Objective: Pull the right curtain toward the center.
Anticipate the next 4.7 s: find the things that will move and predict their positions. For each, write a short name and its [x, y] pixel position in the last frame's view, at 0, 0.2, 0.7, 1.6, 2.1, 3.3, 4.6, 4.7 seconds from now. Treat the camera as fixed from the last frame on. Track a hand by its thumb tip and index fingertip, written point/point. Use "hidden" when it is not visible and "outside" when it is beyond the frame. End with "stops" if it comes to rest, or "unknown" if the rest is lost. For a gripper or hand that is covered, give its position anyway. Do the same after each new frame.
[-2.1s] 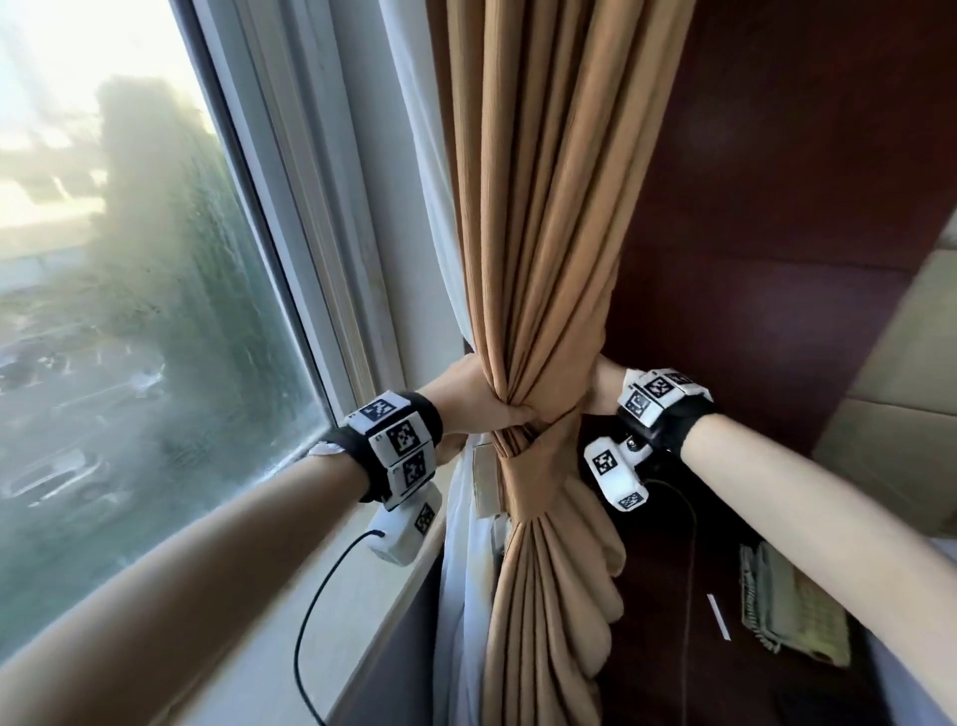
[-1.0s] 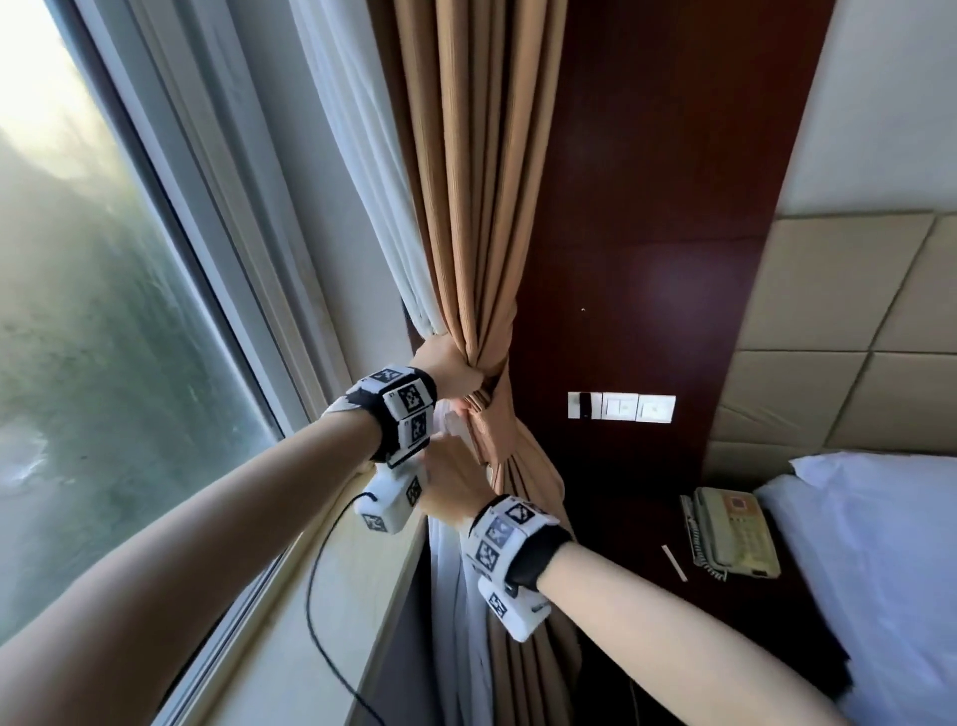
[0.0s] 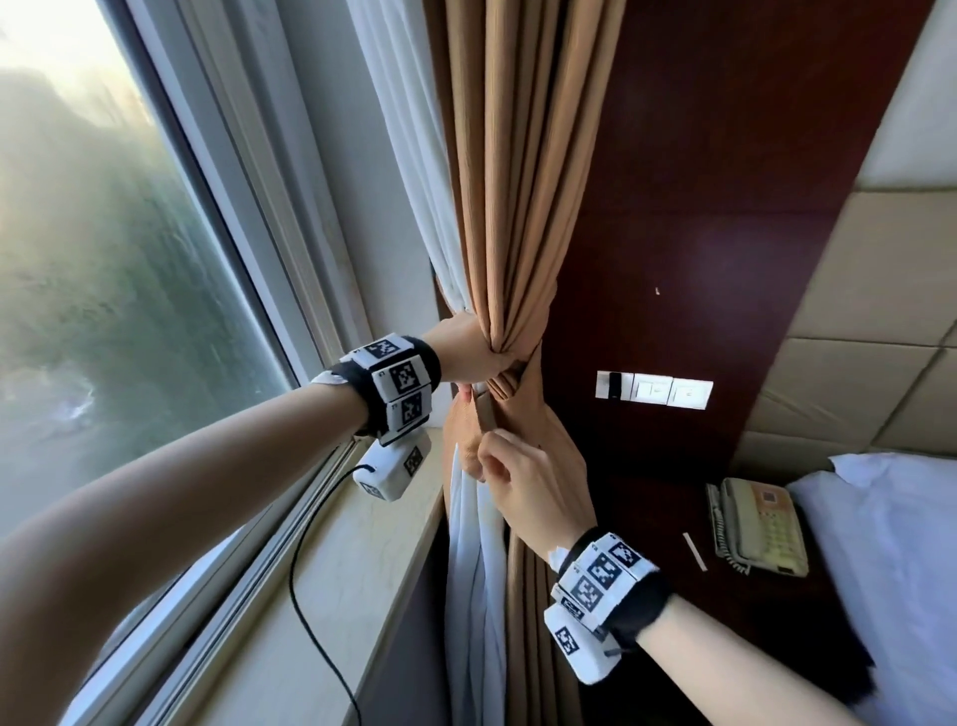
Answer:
brown curtain with white sheer: [508, 269] [513, 267] [508, 271] [512, 267] [500, 265] [503, 269] [529, 255] [545, 265]
brown fabric tieback: [505, 419] [500, 419] [498, 418] [488, 419] [476, 410] [496, 406] [522, 415] [522, 415]
left hand: [510, 358]/[501, 346] [510, 354]/[504, 346] [511, 352]/[507, 334] [512, 355]/[501, 349] [493, 347]/[489, 340] [505, 339]/[497, 331] [514, 367]/[499, 336] [495, 362]/[497, 341]
right hand: [497, 460]/[496, 472] [501, 442]/[497, 421] [465, 418]/[455, 426] [493, 404]/[483, 416] [477, 382]/[503, 433] [498, 430]/[490, 452] [535, 455]/[553, 484] [561, 478]/[569, 496]

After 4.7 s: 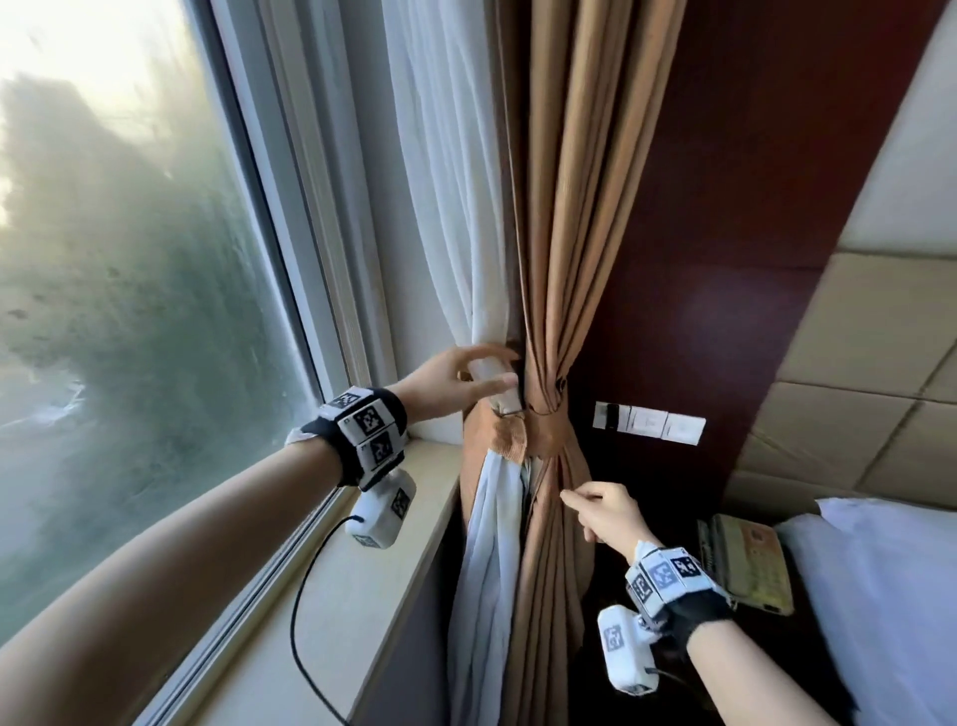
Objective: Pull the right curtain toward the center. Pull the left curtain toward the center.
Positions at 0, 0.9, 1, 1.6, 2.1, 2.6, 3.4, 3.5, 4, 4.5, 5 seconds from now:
left hand: [515, 378]/[516, 361] [296, 536]/[317, 532] [172, 680]/[213, 655] unknown
right hand: [563, 494]/[570, 512] [508, 521]/[491, 498] [439, 574]/[422, 533] unknown

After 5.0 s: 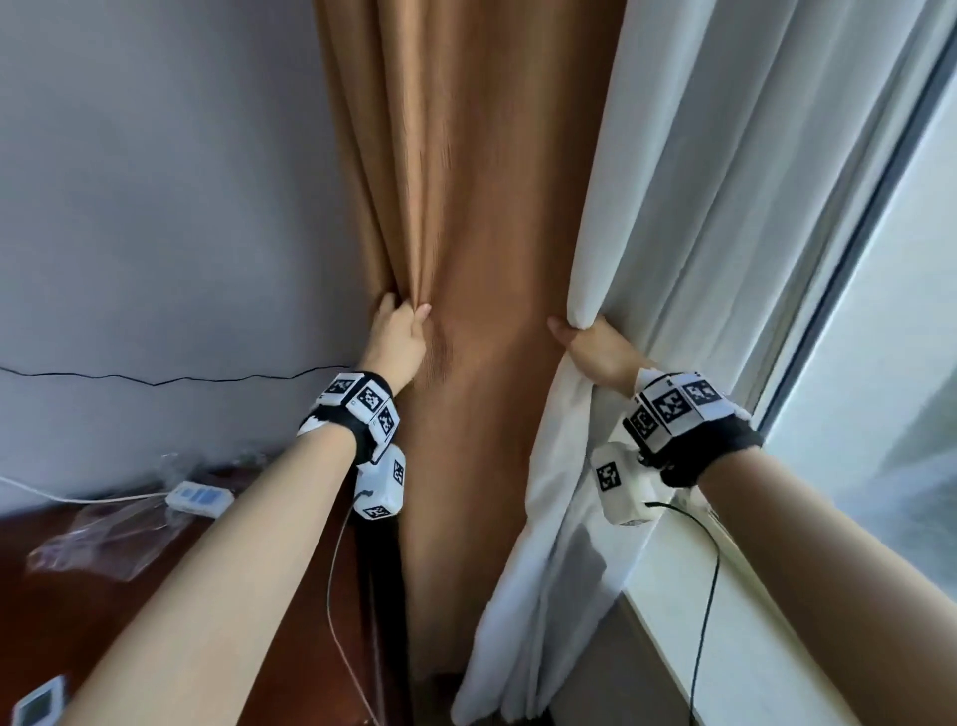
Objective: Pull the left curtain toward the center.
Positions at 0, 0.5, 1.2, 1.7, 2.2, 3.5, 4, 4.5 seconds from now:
brown curtain: [476, 322] [512, 388] [679, 487] [574, 538] [508, 551] [360, 505] [438, 499] [417, 434]
white sheer curtain: [613, 314] [769, 453] outside [922, 574] [809, 562] [624, 500] [719, 522] [672, 487]
left hand: [421, 310]/[418, 325] [423, 392]/[392, 373] [878, 528]/[813, 369] [790, 635]/[768, 576] [641, 648]/[720, 544] [440, 670]/[504, 529] [591, 611]/[591, 624] [555, 562]/[519, 535]
right hand: [554, 316]/[552, 328] [811, 476]/[806, 455] outside [955, 724]/[953, 666] [766, 691]/[722, 603] [649, 506]/[652, 508] [681, 718]/[674, 588] [632, 636]/[599, 586]

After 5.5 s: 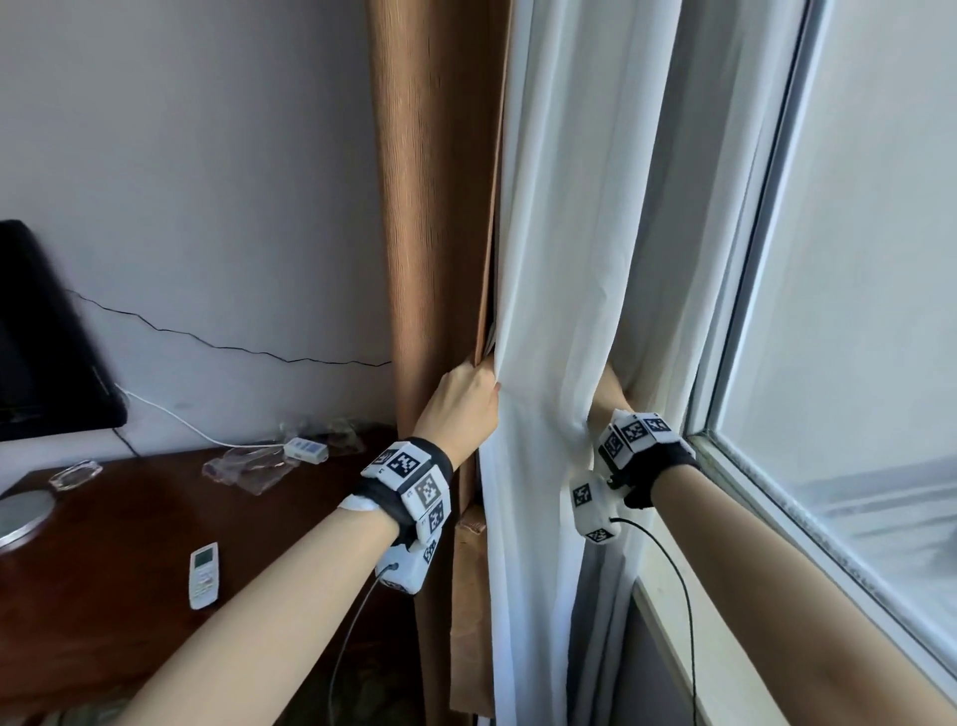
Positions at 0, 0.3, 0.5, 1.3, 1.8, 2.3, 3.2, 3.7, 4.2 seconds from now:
brown curtain: [440, 314] [439, 317] [438, 319] [463, 317] [450, 320] [433, 322] [447, 328] [466, 323] [464, 317]
white sheer curtain: [556, 352] [555, 354] [556, 357] [582, 361] [574, 347] [564, 356] [574, 367] [594, 362] [597, 361]
left hand: [489, 385]/[485, 380] [483, 385]/[488, 370] [483, 386]/[494, 311] [521, 394]/[524, 391] [557, 361]/[534, 378] [509, 358]/[485, 367] [523, 371]/[507, 373] [551, 402]/[553, 407] [552, 376]/[531, 367]
right hand: [556, 371]/[580, 350] [576, 376]/[568, 367] [580, 384]/[588, 393] [557, 437]/[537, 416] [516, 420]/[511, 394] [610, 370]/[654, 340] [624, 412]/[627, 401] [565, 434]/[558, 391] [630, 377]/[618, 384]

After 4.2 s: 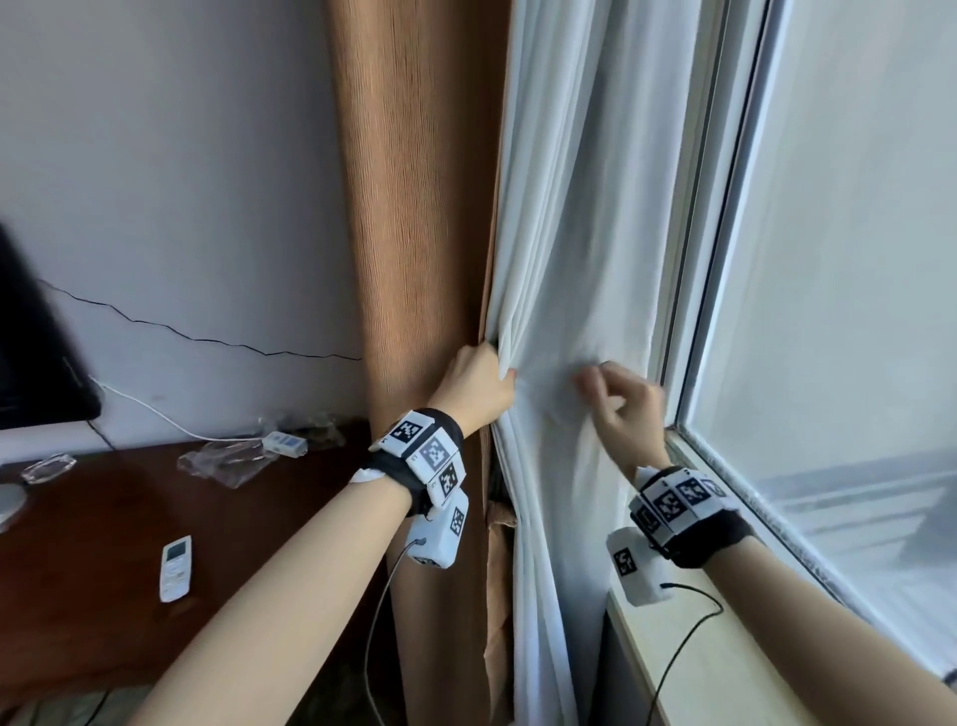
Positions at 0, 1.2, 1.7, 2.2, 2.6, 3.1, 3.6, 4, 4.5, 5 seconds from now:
brown curtain: [425, 307] [414, 312] [418, 319] [415, 320] [423, 327] [433, 323] [436, 326] [437, 321] [439, 321] [430, 320]
white sheer curtain: [556, 352] [546, 353] [547, 363] [544, 370] [547, 369] [560, 371] stops
left hand: [512, 367]/[493, 358] [502, 374]/[491, 371] [515, 370]/[487, 362] [509, 369]/[488, 364] [515, 368]/[495, 363] [518, 374]/[502, 365] [553, 384]/[546, 389] [552, 353]/[533, 352] [549, 356]/[531, 346] [536, 352]/[517, 343]
right hand: [588, 368]/[575, 375] [566, 419]/[559, 396] [513, 477]/[496, 390] [586, 337]/[622, 325] [576, 342]/[576, 355] [579, 385]/[593, 398] [545, 421]/[534, 386] [528, 432]/[523, 392] [566, 353]/[572, 354] [581, 366]/[579, 363]

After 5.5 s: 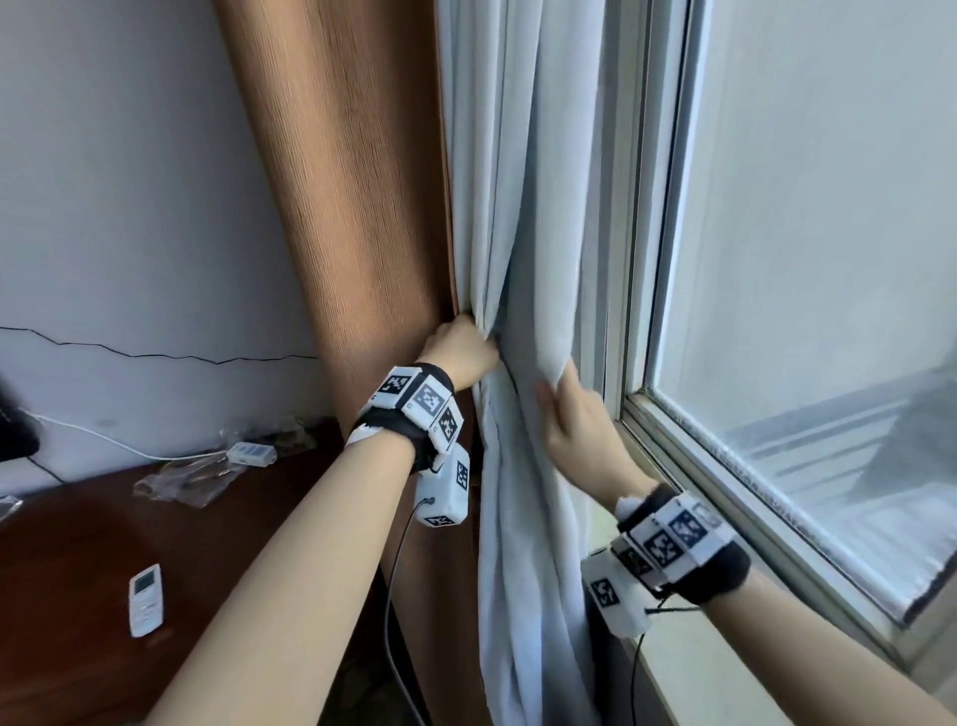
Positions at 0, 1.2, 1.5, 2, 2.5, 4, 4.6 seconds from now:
brown curtain: [381, 299] [386, 302] [400, 304] [399, 301] [389, 298] [314, 293] [308, 298]
white sheer curtain: [526, 337] [511, 334] [519, 330] [524, 339] [543, 338] [442, 331] [441, 337]
left hand: [497, 340]/[479, 336] [499, 332]/[479, 335] [513, 333]/[493, 334] [512, 330]/[494, 330] [494, 331]/[474, 336] [437, 344]/[413, 326] [412, 344]/[396, 340]
right hand: [544, 393]/[541, 364] [552, 326]/[551, 336] [521, 360]/[506, 348] [547, 351]/[536, 347] [578, 361]/[576, 363] [485, 347]/[511, 322] [520, 354]/[513, 347]

